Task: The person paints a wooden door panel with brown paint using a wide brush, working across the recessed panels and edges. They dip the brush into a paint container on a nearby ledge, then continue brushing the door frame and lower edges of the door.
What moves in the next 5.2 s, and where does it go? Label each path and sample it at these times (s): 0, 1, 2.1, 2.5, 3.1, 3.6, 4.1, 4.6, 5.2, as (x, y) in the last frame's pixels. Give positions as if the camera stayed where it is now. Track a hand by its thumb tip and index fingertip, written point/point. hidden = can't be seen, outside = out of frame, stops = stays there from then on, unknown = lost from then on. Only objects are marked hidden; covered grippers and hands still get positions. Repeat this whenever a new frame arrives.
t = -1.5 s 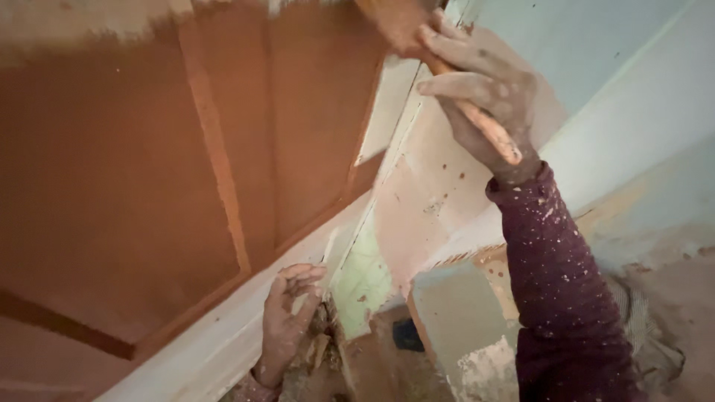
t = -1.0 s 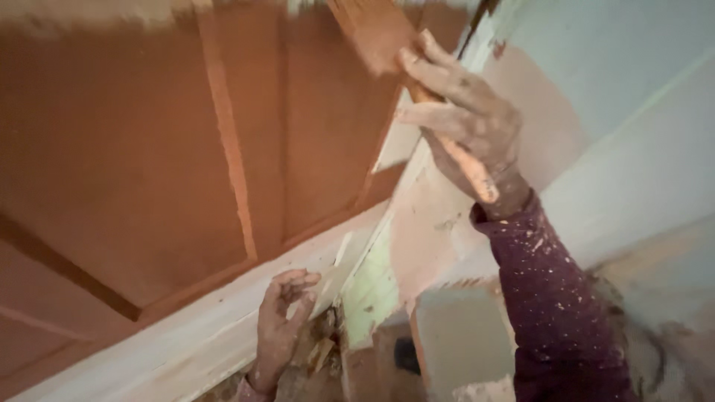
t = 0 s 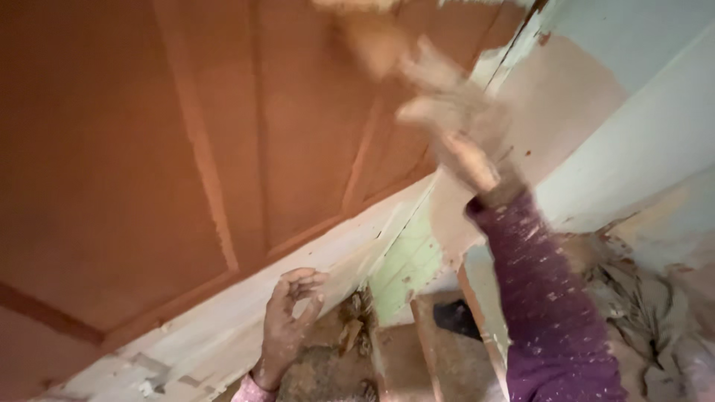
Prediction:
wide wooden-handled paintbrush: (411, 85) (361, 99) (387, 77) (357, 210) (387, 90) (421, 81) (408, 114) (422, 55) (385, 148)
left hand: (319, 296)/(310, 270) (278, 301)/(268, 275) (286, 298)/(276, 272) (267, 298)/(258, 275) (297, 288)/(290, 268) (315, 291)/(309, 269) (331, 290)/(326, 269) (332, 295)/(325, 275) (327, 296)/(322, 280)
right hand: (434, 151)/(417, 116) (368, 160)/(353, 150) (409, 190)/(374, 145) (368, 227)/(353, 204) (407, 170)/(373, 142) (420, 132)/(403, 122) (425, 139)/(404, 131) (429, 128)/(407, 117) (445, 215)/(418, 171)

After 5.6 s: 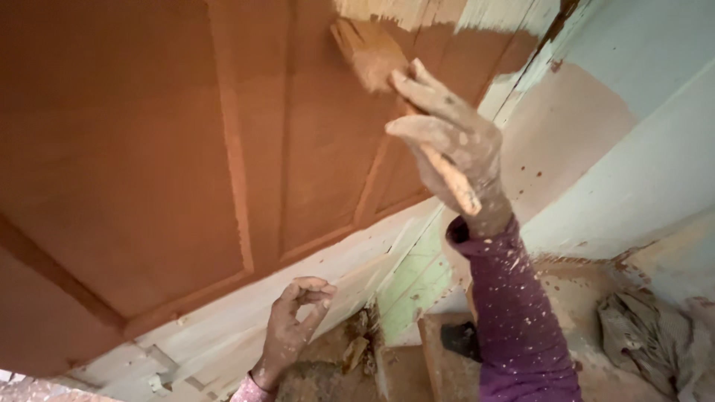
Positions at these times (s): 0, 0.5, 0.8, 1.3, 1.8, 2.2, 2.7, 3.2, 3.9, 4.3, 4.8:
wide wooden-handled paintbrush: (402, 103) (381, 104) (380, 122) (402, 92) (410, 114) (419, 102) (438, 114) (389, 103) (366, 118) (290, 317) (346, 342)
left hand: (326, 302)/(324, 285) (309, 299)/(305, 282) (308, 297)/(303, 280) (316, 295)/(312, 279) (322, 288)/(318, 271) (335, 276)/(330, 260) (348, 224)/(341, 196) (346, 222)/(336, 196) (259, 292)/(249, 270) (217, 359)/(213, 342) (340, 365)/(339, 361)
right hand: (391, 129)/(381, 118) (370, 129)/(366, 121) (382, 145)/(376, 139) (391, 125)/(385, 123) (438, 196)/(395, 143) (425, 165)/(402, 142) (468, 175)/(419, 130) (405, 158)/(385, 138) (412, 213)/(371, 170) (321, 340)/(286, 296) (350, 347)/(337, 329)

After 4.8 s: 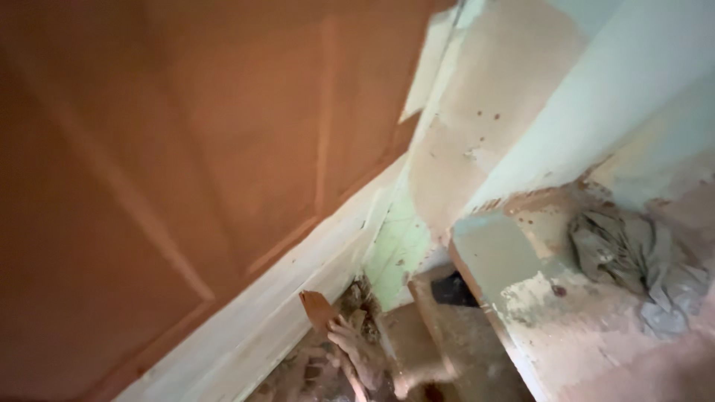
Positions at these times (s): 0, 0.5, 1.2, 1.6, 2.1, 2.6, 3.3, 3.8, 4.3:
wide wooden-handled paintbrush: (335, 338) (366, 291) (469, 82) (462, 34) (453, 58) (487, 24) (450, 68) (452, 80) (440, 154)
left hand: (336, 360)/(334, 355) (377, 302)/(372, 303) (408, 135)/(397, 116) (401, 153)/(390, 136) (413, 197)/(409, 175) (407, 213)/(407, 190) (407, 206)/(407, 183) (418, 209)/(416, 187) (410, 216)/(409, 193)
right hand: (340, 343)/(323, 328) (385, 312)/(383, 293) (469, 116)/(474, 91) (468, 57)/(470, 37) (464, 84)/(466, 67) (490, 60)/(491, 46) (465, 77)/(464, 64) (462, 98)/(455, 86) (444, 135)/(428, 125)

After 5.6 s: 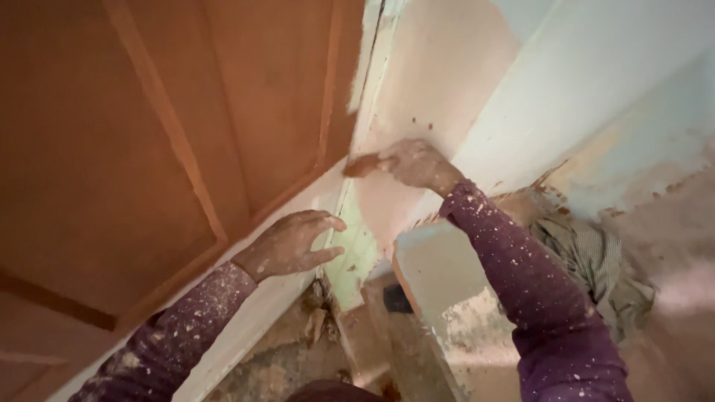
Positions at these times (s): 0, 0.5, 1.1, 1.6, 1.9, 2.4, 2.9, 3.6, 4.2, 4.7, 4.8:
wide wooden-handled paintbrush: (380, 162) (378, 124) (396, 38) (389, 135) (393, 49) (388, 128) (405, 78) (383, 155) (375, 137) (410, 66) (430, 37)
right hand: (368, 141)/(362, 122) (381, 125)/(373, 106) (399, 93)/(392, 76) (387, 106)/(363, 106) (402, 56)/(412, 37) (375, 106)/(384, 103) (403, 83)/(405, 72) (390, 113)/(381, 110) (392, 144)/(386, 125) (410, 100)/(422, 82) (413, 91)/(430, 70)

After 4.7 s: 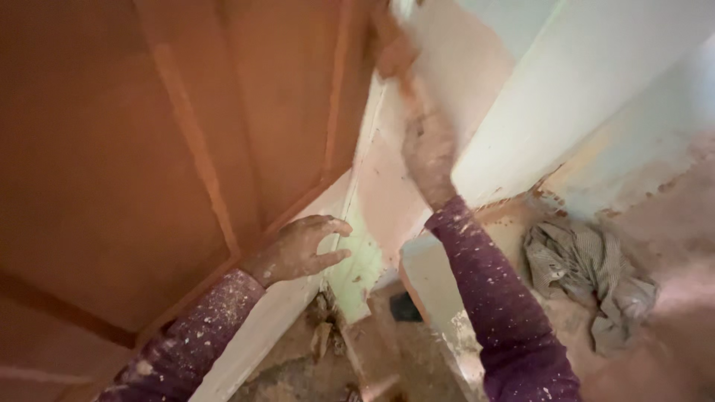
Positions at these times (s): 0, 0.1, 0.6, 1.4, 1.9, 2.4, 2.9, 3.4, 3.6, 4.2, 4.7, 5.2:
wide wooden-handled paintbrush: (402, 76) (419, 49) (397, 77) (357, 348) outside outside outside outside outside outside outside outside
brown and white panelled wooden door: (199, 173) (199, 173) (199, 173) (199, 173) (199, 173) (199, 173) (199, 173) (199, 173) (103, 301) (145, 277) (147, 261) (135, 250)
left hand: (346, 255)/(346, 233) (346, 255)/(346, 233) (359, 263)/(360, 239) outside/(256, 400) outside outside outside outside outside outside outside outside
right hand: (404, 108)/(414, 91) (406, 99)/(421, 79) (404, 77)/(404, 67) (333, 331)/(337, 330) outside outside outside outside outside outside outside outside

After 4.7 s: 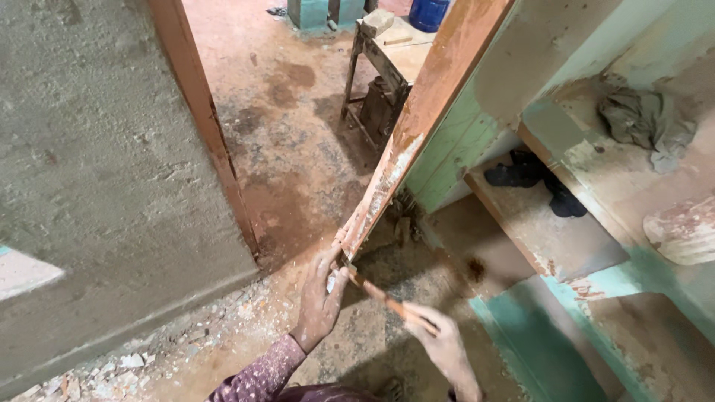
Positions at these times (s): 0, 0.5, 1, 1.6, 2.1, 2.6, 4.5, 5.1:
wide wooden-handled paintbrush: (378, 294) (382, 262) (382, 266) (379, 305) (373, 282) (384, 268) hidden outside
brown and white panelled wooden door: (416, 123) (410, 114) (402, 123) (401, 130) (402, 133) (388, 158) (402, 161) (402, 161)
left hand: (345, 272)/(338, 246) (344, 265)/(336, 243) (340, 263)/(335, 245) (340, 265)/(335, 244) (337, 265)/(332, 244) (328, 264)/(332, 245) (314, 349)/(308, 349) outside
right hand: (403, 318)/(404, 300) (393, 284)/(398, 267) (401, 283)/(400, 265) (396, 317)/(394, 297) (386, 303)/(388, 284) (393, 290)/(395, 274) outside/(463, 396) outside

